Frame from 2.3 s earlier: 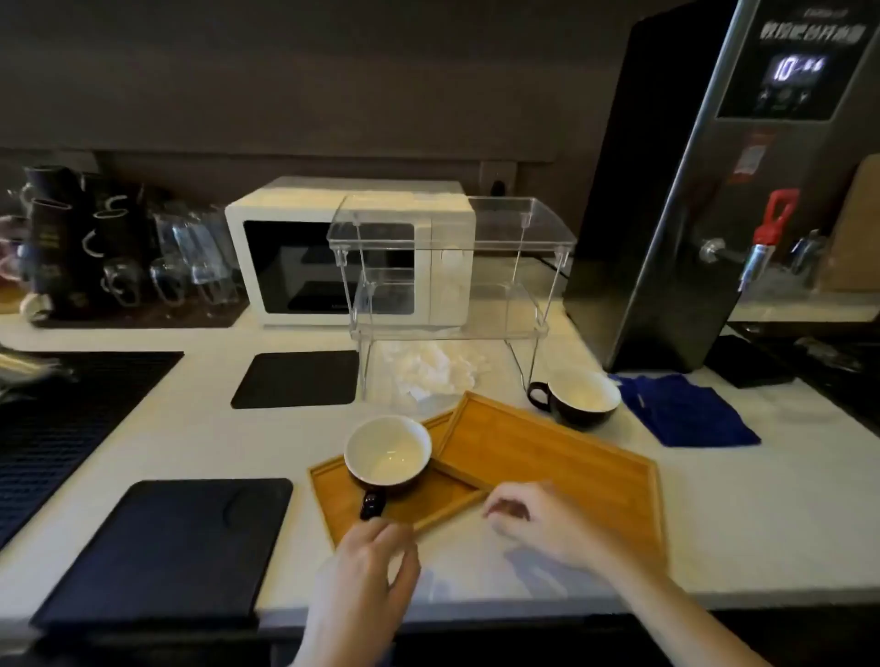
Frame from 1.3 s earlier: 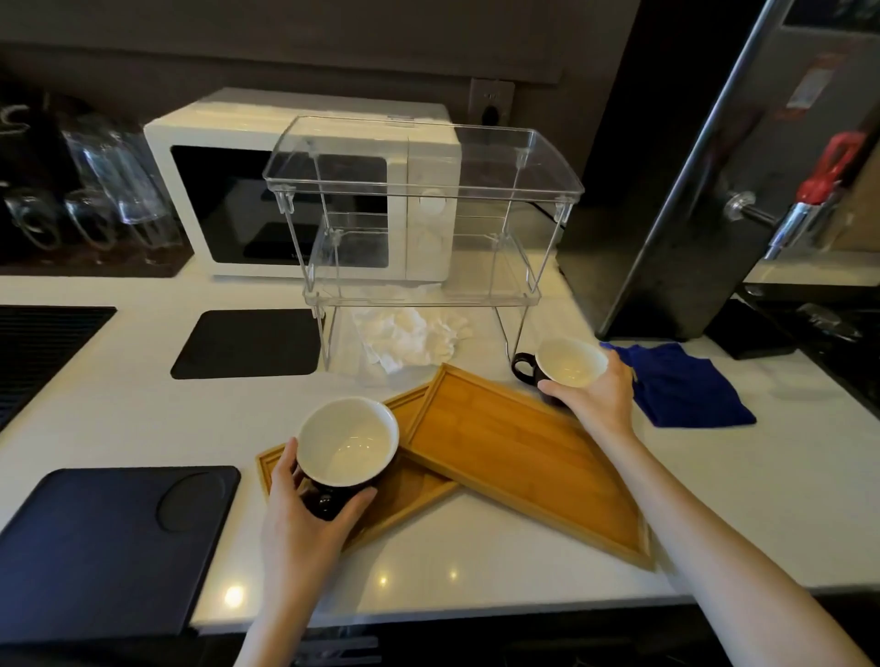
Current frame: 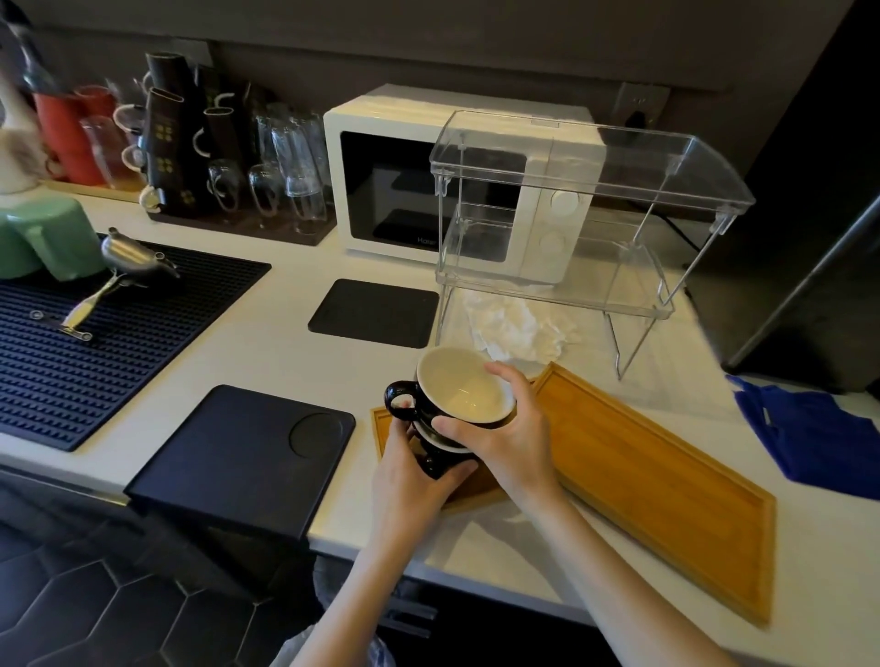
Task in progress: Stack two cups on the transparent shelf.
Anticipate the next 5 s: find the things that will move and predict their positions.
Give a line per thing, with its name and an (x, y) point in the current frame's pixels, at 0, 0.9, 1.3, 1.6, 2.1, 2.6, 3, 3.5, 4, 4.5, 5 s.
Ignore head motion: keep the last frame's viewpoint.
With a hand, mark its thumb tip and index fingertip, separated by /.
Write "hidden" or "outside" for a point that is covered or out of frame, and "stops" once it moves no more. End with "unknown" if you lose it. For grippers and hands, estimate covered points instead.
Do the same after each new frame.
black cup with white interior: (440, 448) (443, 448) (440, 447) (448, 429) (551, 309) (587, 281) (601, 272) (602, 270) (611, 262) (621, 240) (618, 237)
black cup with white interior: (462, 392) (459, 399) (457, 403) (464, 379) (590, 235) (625, 217) (643, 200) (628, 214) (638, 207) (644, 185) (641, 182)
left hand: (479, 460)/(426, 403) (473, 462)/(426, 410) (470, 462)/(434, 410) (466, 446)/(432, 392) (560, 327)/(526, 268) (593, 298)/(566, 253) (601, 285)/(578, 243) (605, 277)/(568, 227) (612, 265)/(586, 227) (613, 243)/(613, 208) (602, 232)/(608, 209)
right hand: (439, 420)/(479, 362) (463, 429)/(488, 375) (459, 430)/(485, 380) (471, 407)/(484, 365) (596, 269)/(591, 243) (666, 234)/(641, 227) (653, 235)/(641, 216) (756, 246)/(728, 233) (704, 266)/(659, 266) (699, 270)/(659, 270) (689, 279)/(653, 274)

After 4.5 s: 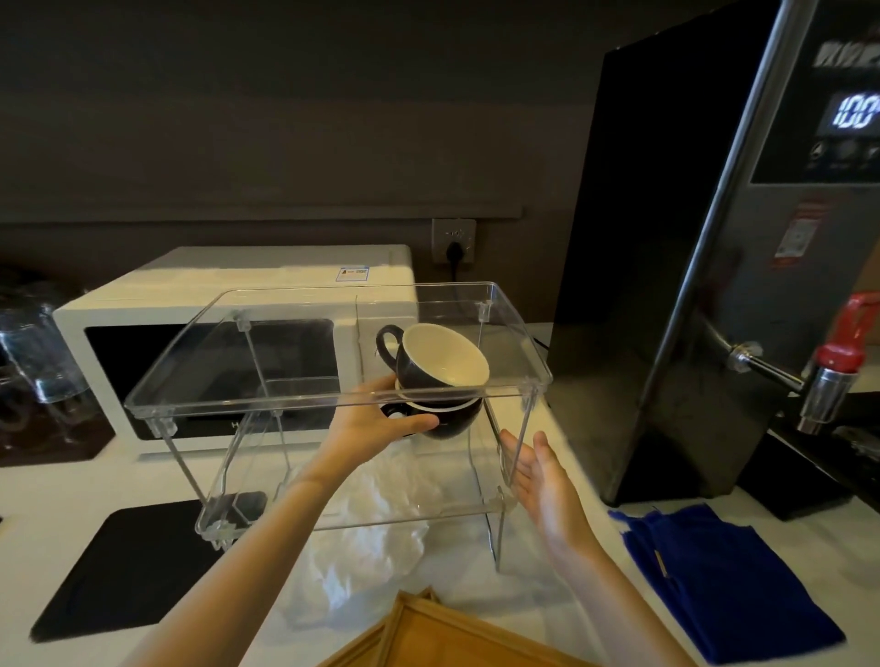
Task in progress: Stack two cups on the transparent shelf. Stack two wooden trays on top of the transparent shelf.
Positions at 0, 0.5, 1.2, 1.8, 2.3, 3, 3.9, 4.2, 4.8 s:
black cup with white interior: (443, 414) (444, 404) stops
black cup with white interior: (440, 364) (443, 350) (442, 344) (442, 342) (441, 345) (444, 346) (433, 375) stops
wooden tray: (467, 640) (467, 640) (467, 640) (467, 640) (467, 640) (467, 640) (467, 640) (467, 640) outside
left hand: (435, 421)/(427, 376) (425, 401)/(428, 369) (428, 390)/(426, 367) (438, 389)/(405, 330) (432, 391)/(407, 342) (433, 386)/(399, 342) (414, 566)/(417, 552) outside/(385, 647) outside
right hand: (534, 435)/(498, 431) (528, 444)/(494, 435) (459, 383)/(488, 340) (444, 370)/(493, 318) (462, 371)/(471, 332) (476, 375)/(478, 343) (567, 566)/(562, 561) outside outside

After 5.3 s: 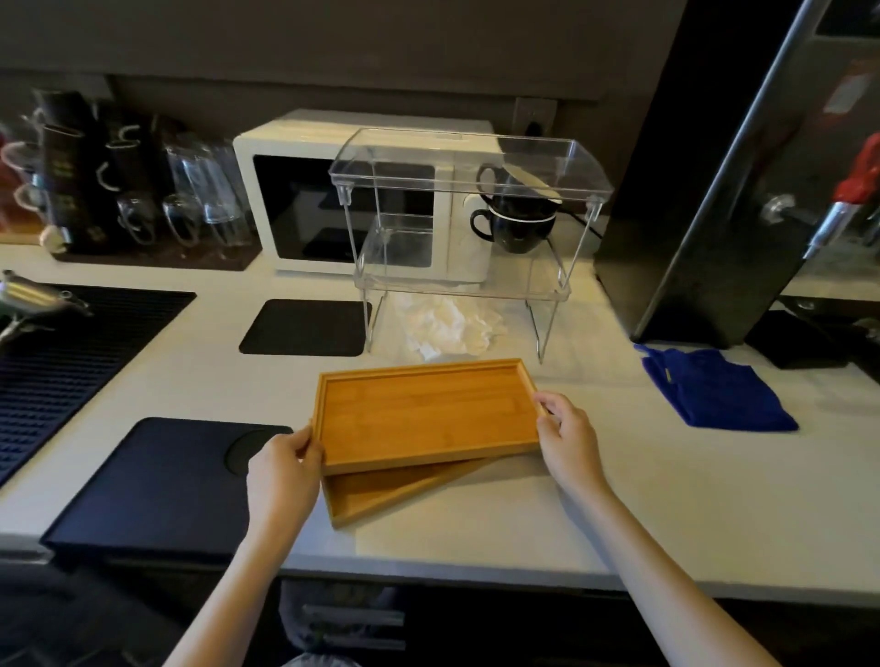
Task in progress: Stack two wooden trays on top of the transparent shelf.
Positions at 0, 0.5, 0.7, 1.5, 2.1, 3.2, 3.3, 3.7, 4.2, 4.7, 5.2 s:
wooden tray: (428, 414) (422, 417) (423, 417) (463, 370) (500, 129) (483, 145) (480, 146) (479, 151) (473, 139) (468, 143) (469, 146)
wooden tray: (392, 484) (392, 484) (388, 484) (405, 464) (447, 168) (464, 148) (460, 152) (465, 161) (463, 149) (468, 158) (469, 164)
left hand: (314, 432)/(311, 421) (321, 445)/(312, 426) (316, 446)/(313, 426) (332, 391)/(331, 355) (352, 133)/(336, 102) (382, 116)/(380, 131) (380, 118)/(378, 134) (382, 126)/(377, 139) (414, 146)/(402, 131) (407, 162)/(399, 145) (392, 157)/(359, 119)
right hand: (541, 417)/(530, 394) (524, 412)/(527, 392) (528, 417)/(527, 395) (609, 397)/(613, 362) (671, 139)/(673, 110) (606, 105)/(579, 143) (601, 108)/(576, 145) (575, 122)/(573, 154) (531, 159)/(525, 140) (537, 171)/(532, 144) (553, 174)/(572, 133)

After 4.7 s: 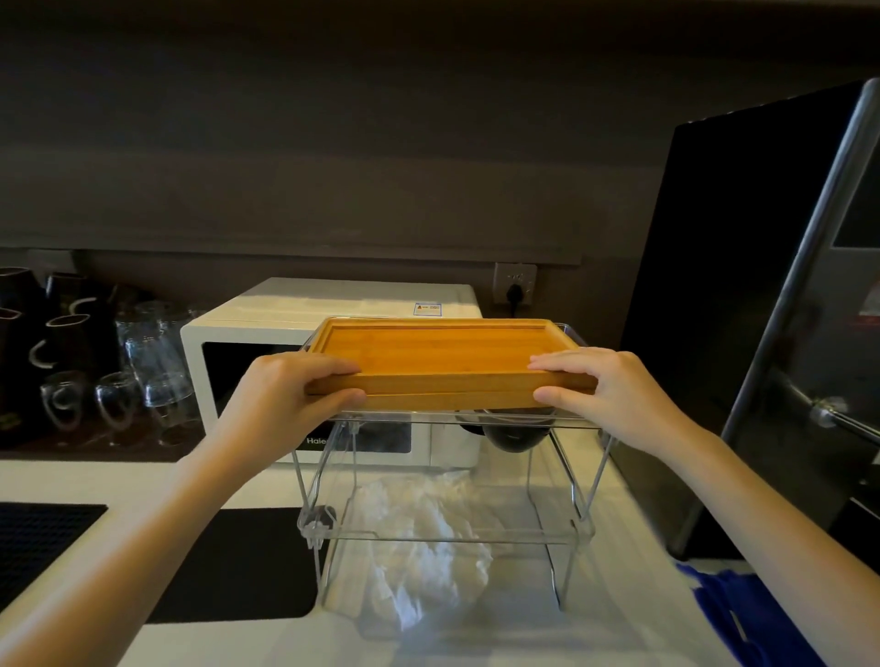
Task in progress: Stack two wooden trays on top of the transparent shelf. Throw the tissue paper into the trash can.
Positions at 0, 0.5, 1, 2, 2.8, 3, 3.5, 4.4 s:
wooden tray: (447, 399) (448, 399) (452, 390) (434, 379) stops
crumpled white tissue paper: (426, 547) (426, 547) (426, 547) (426, 547) (426, 547) (426, 547) (426, 547) (438, 587)
left hand: (367, 398)/(360, 364) (347, 393)/(310, 336) (343, 372)/(314, 333) (330, 362)/(307, 329) (366, 416)/(359, 416) (388, 526)/(384, 519) (418, 543)/(408, 510) (395, 611)/(386, 628)
right hand: (535, 392)/(524, 355) (555, 393)/(570, 338) (558, 389)/(581, 344) (528, 376)/(553, 331) (502, 419)/(494, 407) (473, 541)/(464, 536) (432, 568)/(439, 522) (478, 602)/(469, 594)

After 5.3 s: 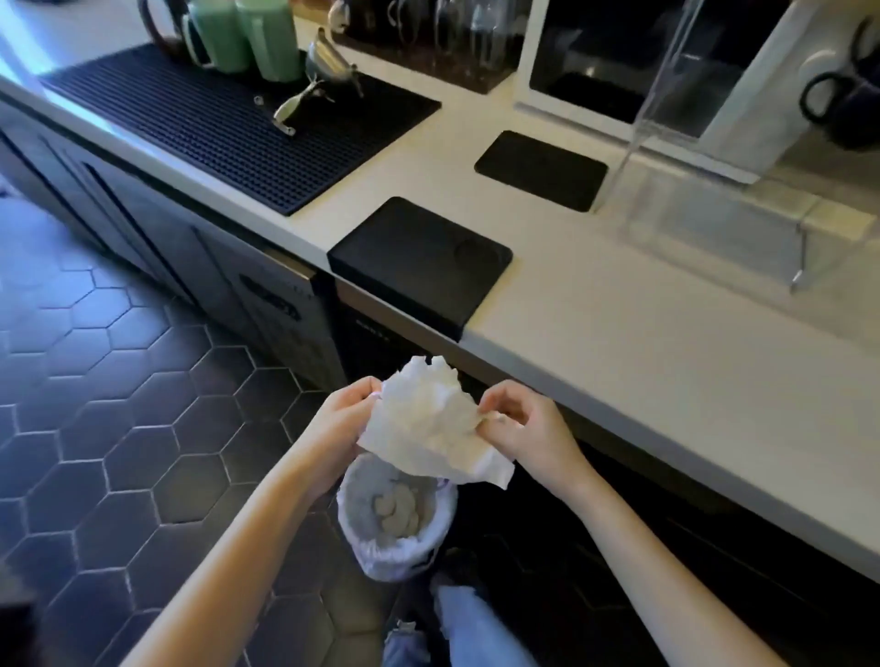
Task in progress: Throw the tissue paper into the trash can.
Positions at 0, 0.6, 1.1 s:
crumpled white tissue paper: (429, 421) (388, 494) (390, 501)
left hand: (397, 403)/(400, 411) (365, 518)/(368, 512) (396, 512)/(389, 497)
right hand: (471, 426)/(477, 418) (421, 501)/(416, 496) (409, 514)/(406, 499)

